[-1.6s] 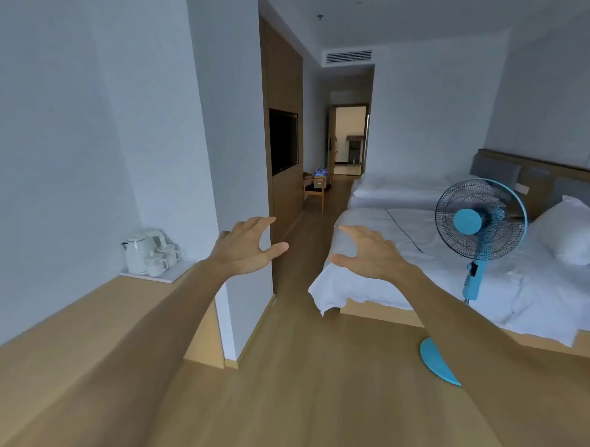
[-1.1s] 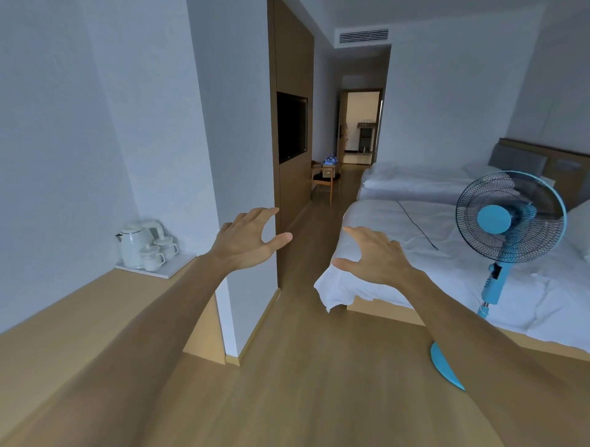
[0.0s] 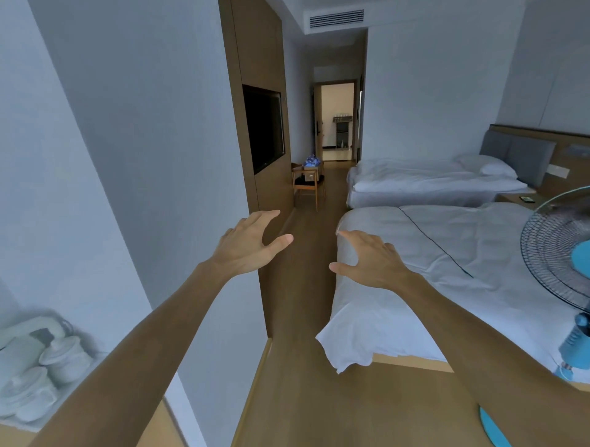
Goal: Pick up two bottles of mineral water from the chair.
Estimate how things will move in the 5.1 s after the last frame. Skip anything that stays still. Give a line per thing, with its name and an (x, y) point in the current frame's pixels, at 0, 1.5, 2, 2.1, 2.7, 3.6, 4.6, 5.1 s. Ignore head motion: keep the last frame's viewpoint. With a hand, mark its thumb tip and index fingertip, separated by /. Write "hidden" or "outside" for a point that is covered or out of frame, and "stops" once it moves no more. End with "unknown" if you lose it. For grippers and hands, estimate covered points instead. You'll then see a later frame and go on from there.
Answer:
left hand: (291, 234)/(277, 209) (291, 158)/(287, 151) (294, 151)/(290, 145) (294, 150)/(291, 145) (296, 145)/(294, 141) (309, 138)/(307, 135) (313, 137)/(311, 135) (313, 138)/(311, 137)
right hand: (330, 262)/(340, 229) (304, 173)/(309, 162) (305, 164)/(310, 155) (305, 163)/(310, 154) (306, 153)/(310, 146) (316, 145)/(319, 139) stops

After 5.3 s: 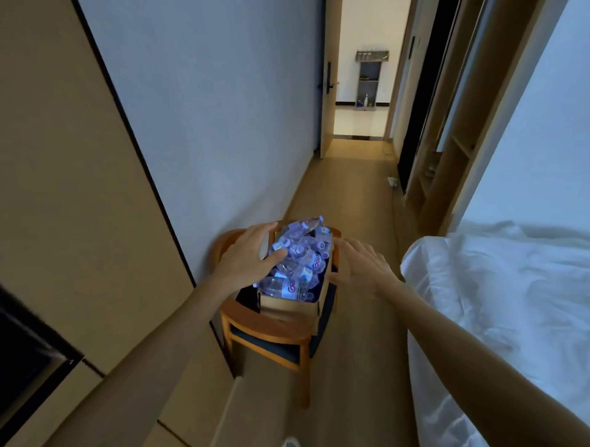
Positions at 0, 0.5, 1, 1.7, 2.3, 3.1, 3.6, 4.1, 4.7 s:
clear water bottle with blue label: (293, 245) (293, 245) (293, 245) (285, 248) (287, 224) (328, 208) (327, 208) (319, 198) (285, 161)
clear water bottle with blue label: hidden (310, 245) (310, 245) (310, 245) (310, 245) (302, 238) (302, 234) (296, 203) (252, 153)
left hand: (284, 248)/(275, 223) (284, 215)/(282, 200) (281, 219)/(272, 218) (277, 232)/(269, 228) (280, 223)/(277, 221) (321, 243)/(322, 239) (310, 235)/(314, 234) (292, 186)/(291, 187) (250, 117)/(247, 119)
right hand: (323, 273)/(333, 235) (310, 232)/(317, 212) (309, 223)/(308, 214) (296, 223)/(305, 231) (300, 202)/(311, 206) (334, 185)/(339, 187) (333, 184)/(338, 186) (323, 171)/(328, 174) (287, 128)/(290, 130)

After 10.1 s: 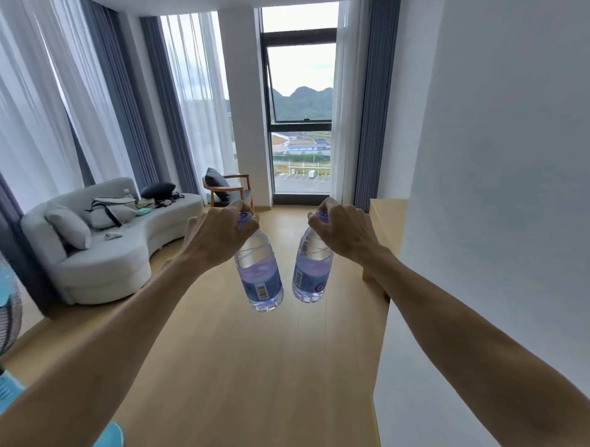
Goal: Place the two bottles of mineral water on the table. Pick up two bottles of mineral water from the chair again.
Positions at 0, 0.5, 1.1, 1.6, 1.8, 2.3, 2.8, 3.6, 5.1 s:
clear water bottle with blue label: (313, 261) (297, 208) (309, 182) (326, 170) (334, 167) (359, 161) (392, 165) (423, 178) (423, 176)
clear water bottle with blue label: (257, 267) (261, 205) (286, 178) (306, 164) (316, 161) (343, 155) (377, 158) (415, 175) (420, 173)
left hand: (254, 215)/(246, 217) (262, 174)/(256, 177) (286, 156)/(282, 158) (306, 146)/(303, 148) (316, 145)/(314, 147) (346, 143)/(345, 145) (382, 147)/(382, 149) (423, 169)/(423, 171) (438, 165)/(438, 167)
right hand: (312, 212)/(321, 214) (296, 177)/(303, 179) (310, 159)/(314, 163) (329, 151)/(332, 154) (337, 151)/(340, 154) (366, 149)/(369, 153) (400, 154)/(402, 158) (431, 172)/(433, 174) (440, 169)/(443, 171)

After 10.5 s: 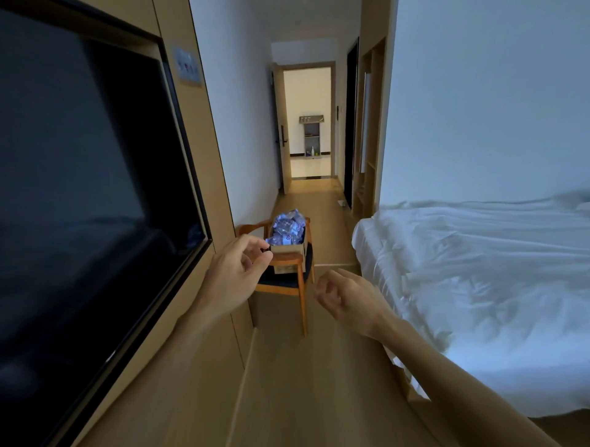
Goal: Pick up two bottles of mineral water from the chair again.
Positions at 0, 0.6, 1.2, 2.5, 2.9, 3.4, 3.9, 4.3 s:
left hand: (268, 254)/(267, 249) (289, 194)/(290, 192) (305, 175)/(306, 174) (287, 185)/(288, 185) (283, 195)/(283, 195) (293, 214)/(293, 215) (303, 223)/(297, 223) (294, 212)/(290, 215)
right hand: (317, 292)/(318, 288) (319, 220)/(321, 221) (323, 193)/(324, 194) (300, 189)/(300, 190) (294, 200)/(293, 199) (294, 211)/(292, 213) (294, 212)/(291, 213) (292, 208)/(290, 209)

